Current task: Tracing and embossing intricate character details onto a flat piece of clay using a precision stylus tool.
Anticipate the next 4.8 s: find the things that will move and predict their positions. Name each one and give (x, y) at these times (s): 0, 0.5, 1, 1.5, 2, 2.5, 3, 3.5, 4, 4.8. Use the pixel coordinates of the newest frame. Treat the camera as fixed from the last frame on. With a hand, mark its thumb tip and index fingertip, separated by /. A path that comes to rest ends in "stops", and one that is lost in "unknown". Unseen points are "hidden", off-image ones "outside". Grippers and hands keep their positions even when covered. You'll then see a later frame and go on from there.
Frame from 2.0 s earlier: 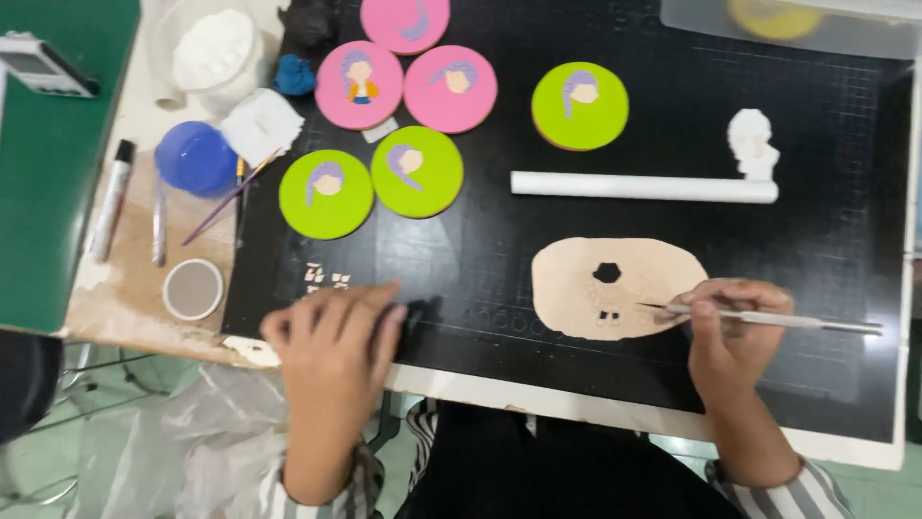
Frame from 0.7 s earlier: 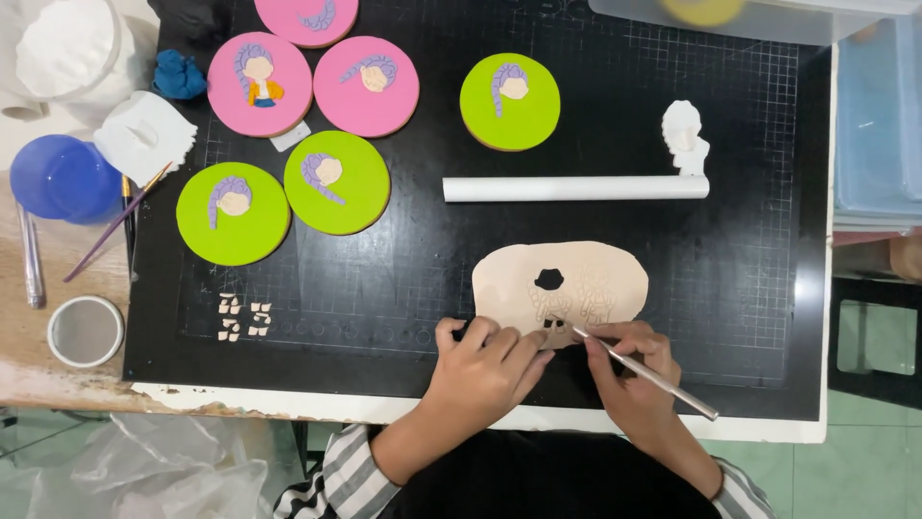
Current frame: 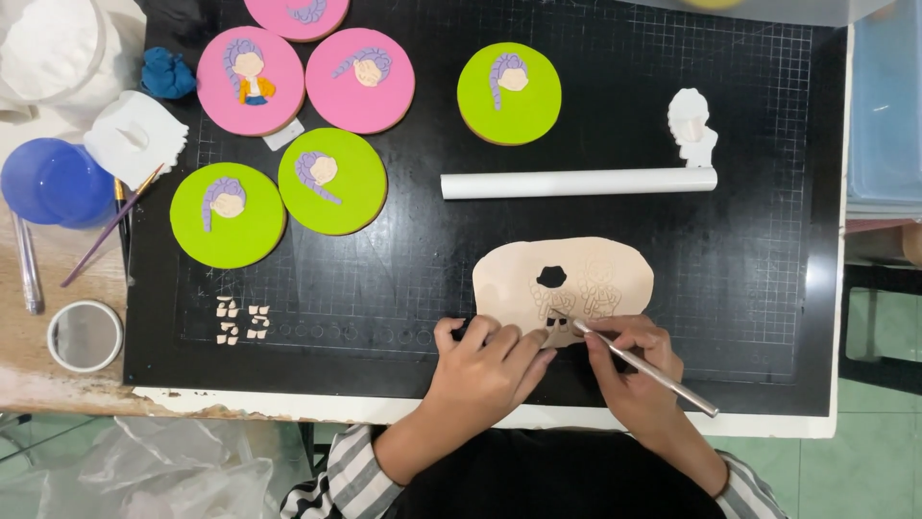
silver precision craft knife: (634, 360) (638, 357) (644, 351) (649, 346) (649, 341) (649, 338) (674, 326) (648, 303) stops
right hand: (591, 341)/(615, 345) (592, 335)/(618, 343) (597, 331)/(625, 336) (600, 329)/(636, 324) (600, 324)/(638, 316) (598, 319)/(633, 309) (624, 311)/(658, 300) (607, 300)/(631, 293) (604, 299)/(627, 290) (599, 301)/(623, 289)

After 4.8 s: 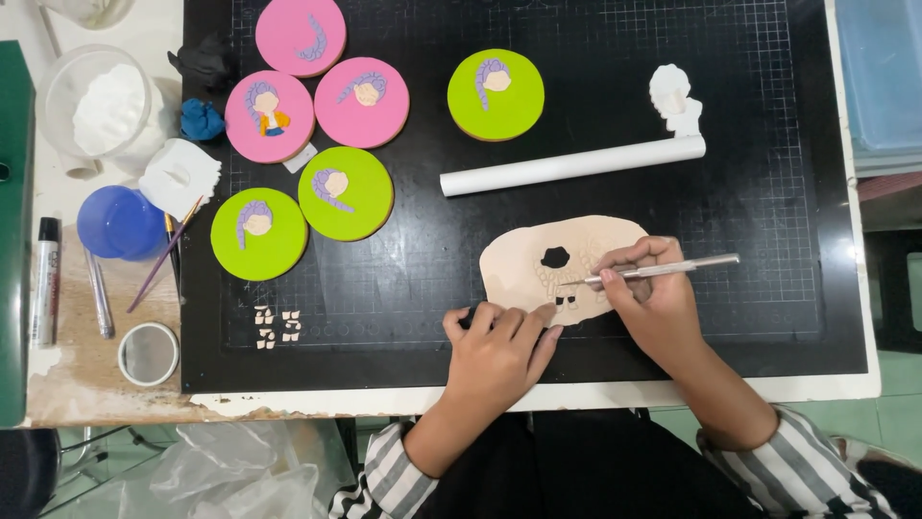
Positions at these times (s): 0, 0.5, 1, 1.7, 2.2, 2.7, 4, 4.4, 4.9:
silver precision craft knife: (648, 271) (650, 269) (653, 268) (620, 357) (602, 368) (601, 366) (656, 337) (651, 333) (649, 332)
left hand: (553, 330)/(547, 312) (552, 330)/(546, 312) (553, 331)/(545, 315) (546, 322)/(536, 320) (547, 319)/(528, 333) stops
right hand: (606, 274)/(629, 258) (610, 272)/(634, 253) (611, 271)/(636, 249) (585, 333)/(600, 335) (575, 345)/(589, 349) (575, 346)/(589, 346) (611, 314)/(637, 318) (608, 313)/(635, 315) (606, 314)/(631, 312)

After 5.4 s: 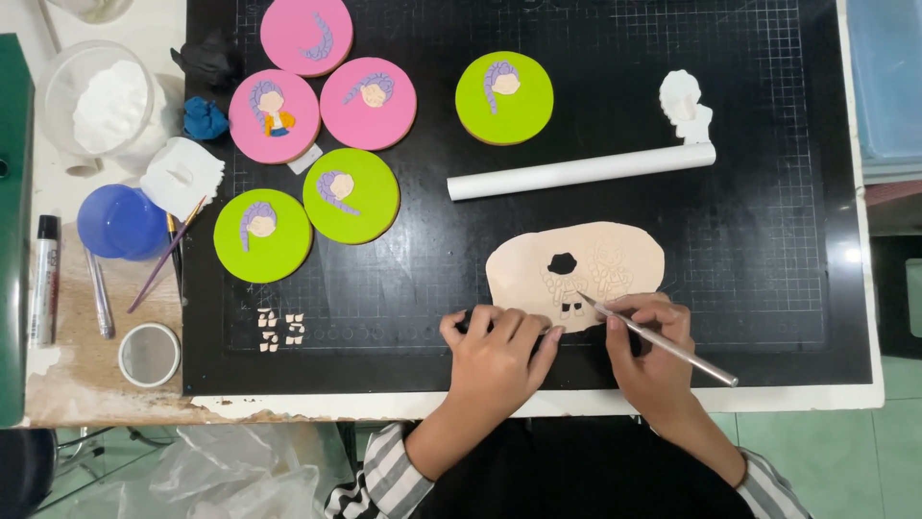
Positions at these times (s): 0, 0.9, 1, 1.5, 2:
left hand: (553, 331)/(542, 327) (562, 299)/(562, 293) stops

